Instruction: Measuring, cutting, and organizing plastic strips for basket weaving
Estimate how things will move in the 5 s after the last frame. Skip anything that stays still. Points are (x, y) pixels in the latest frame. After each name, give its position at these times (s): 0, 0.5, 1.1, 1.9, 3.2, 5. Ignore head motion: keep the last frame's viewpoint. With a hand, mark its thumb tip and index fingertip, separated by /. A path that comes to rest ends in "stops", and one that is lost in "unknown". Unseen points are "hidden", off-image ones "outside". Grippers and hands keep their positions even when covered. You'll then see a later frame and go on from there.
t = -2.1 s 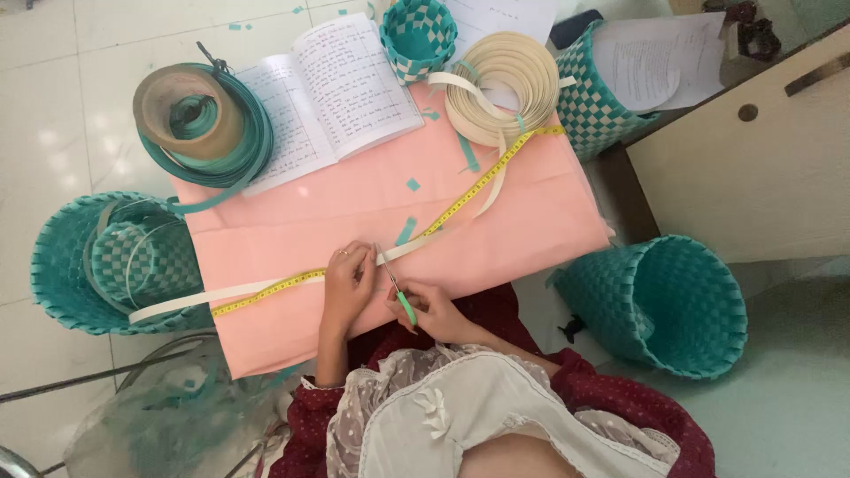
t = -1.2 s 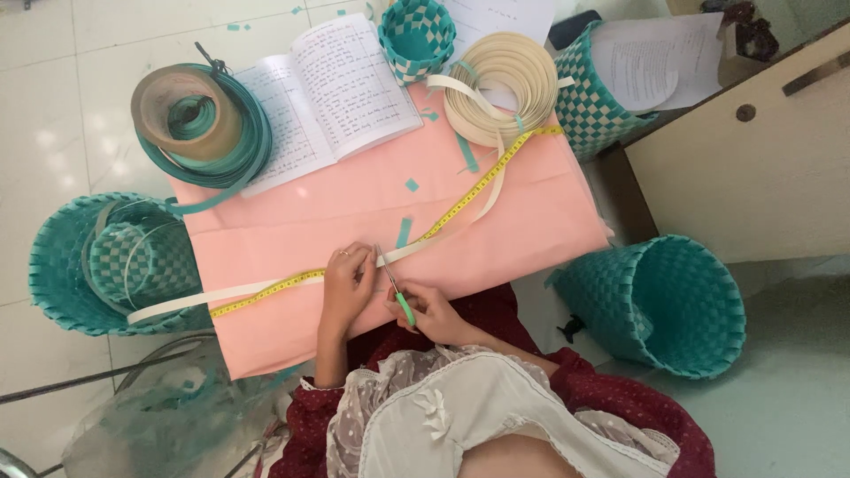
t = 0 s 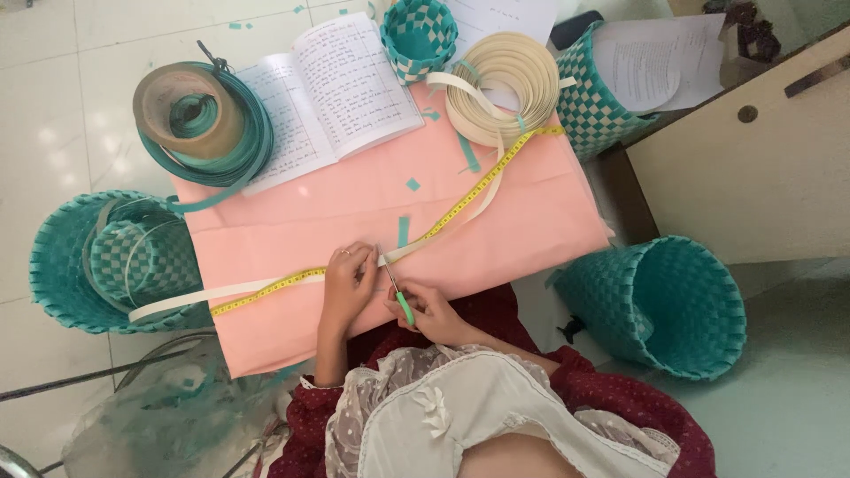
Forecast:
green-handled scissors: (400, 293) (401, 294) (402, 295) (384, 276) (369, 279) (431, 220)
large teal woven basket: (116, 262) (116, 262) (116, 262) (116, 262) (116, 262) (80, 373)
small teal and white checkered basket: (138, 260) (138, 260) (138, 260) (138, 260) (138, 260) (152, 368)
single cream plastic strip: (252, 285) (252, 286) (253, 287) (218, 303) (117, 243) hidden
yellow measuring tape: (414, 243) (414, 245) (410, 248) (356, 258) stops
left hand: (376, 251)/(378, 265) (378, 255)/(378, 269) (380, 253)/(382, 268) (331, 276)/(315, 249) (103, 312)/(27, 348) outside
right hand: (390, 305)/(388, 303) (392, 302)/(390, 302) (394, 306)/(388, 297) (367, 283)/(362, 259) (358, 281)/(352, 258) (448, 226)/(445, 205)

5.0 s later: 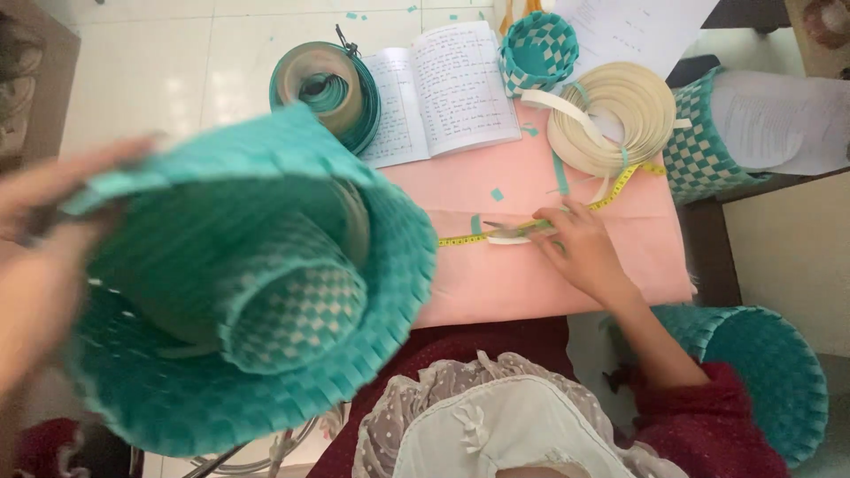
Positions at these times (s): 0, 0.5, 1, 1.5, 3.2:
large teal woven basket: (252, 285) (330, 284) (309, 281) (291, 261) (299, 219)
small teal and white checkered basket: (290, 299) (346, 294) (338, 290) (293, 274) (339, 247)
bundle of cream plastic strips: (353, 219) (415, 225) (411, 203) (351, 284) (336, 24)
left hand: (121, 214)/(146, 141) (241, 233)/(262, 176) (225, 212)/(255, 170) (210, 174)/(224, 137) (203, 146)/(203, 197)
right hand: (536, 238)/(537, 217) (553, 237)/(548, 224) (416, 273)/(406, 248) (381, 293)/(388, 280) outside/(475, 25)

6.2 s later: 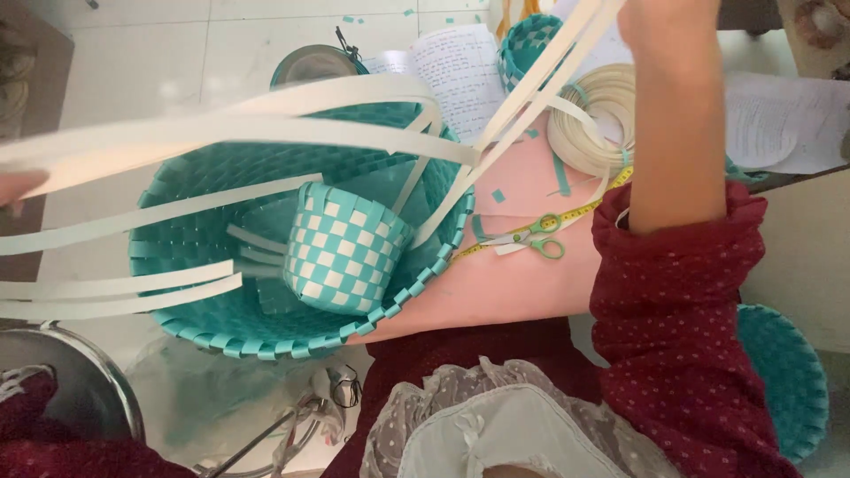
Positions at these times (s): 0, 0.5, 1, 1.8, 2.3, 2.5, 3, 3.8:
bundle of cream plastic strips: (305, 113) (126, 297) (97, 145) (110, 133) (98, 194) (130, 184) (253, 121) (278, 83)
left hand: (85, 190)/(86, 204) (68, 142)/(91, 169) (39, 106)/(57, 97) (96, 188)/(134, 217) (68, 239)/(78, 317) (89, 244)/(122, 310) (175, 194)/(174, 230) (175, 175)/(195, 216)

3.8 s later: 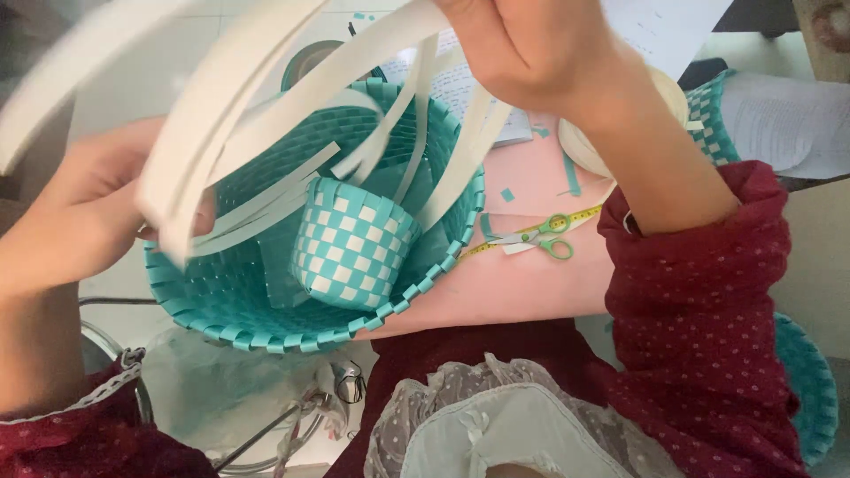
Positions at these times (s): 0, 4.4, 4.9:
large teal woven basket: (313, 219) hidden (195, 186)
small teal and white checkered basket: (353, 244) hidden (220, 172)
bundle of cream plastic strips: (299, 80) (754, 77) (657, 86)
right hand: (396, 45)/(407, 42) (722, 88)/(720, 66) unknown

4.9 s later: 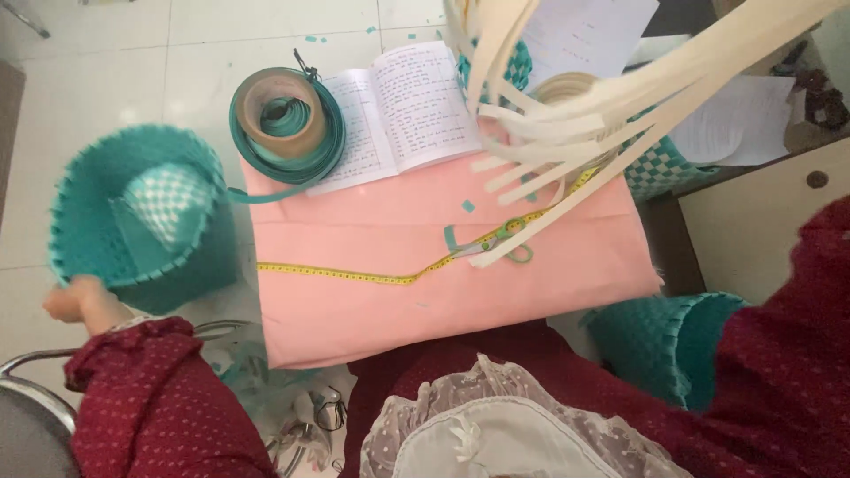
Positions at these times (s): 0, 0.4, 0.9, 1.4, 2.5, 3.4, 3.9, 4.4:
large teal woven basket: (143, 219) (168, 238) stops
small teal and white checkered basket: (169, 203) (177, 250) stops
bundle of cream plastic strips: (587, 93) (524, 102) (450, 113) (433, 112) (438, 116) (446, 113) stops
left hand: (69, 287)/(63, 285) (47, 194)/outside (414, 131)/(412, 129) (386, 144)/(396, 136) (372, 129)/(378, 125) (361, 132)/(372, 141) (368, 131)/(374, 134) (361, 132)/(371, 133)

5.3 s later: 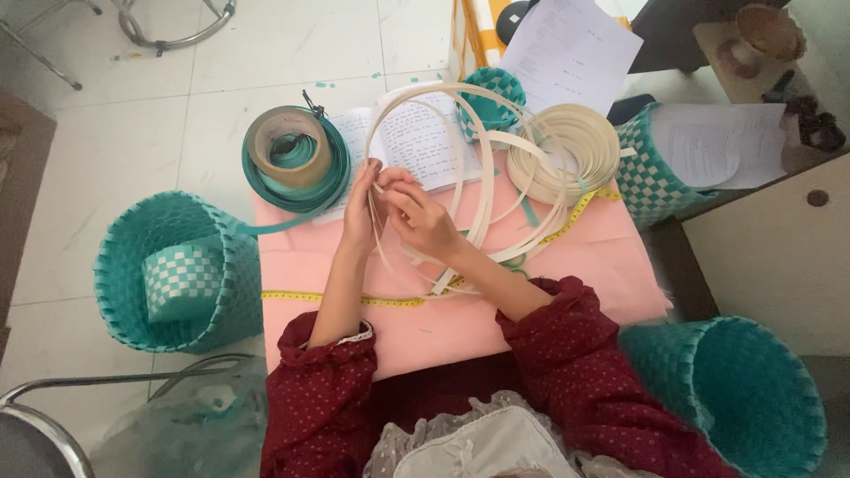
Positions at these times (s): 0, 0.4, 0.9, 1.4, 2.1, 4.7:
right hand: (386, 201)/(377, 194) (390, 198)/(378, 190) (389, 206)/(377, 211) (381, 203)/(381, 202) (389, 245)/(386, 238) outside/(748, 2)

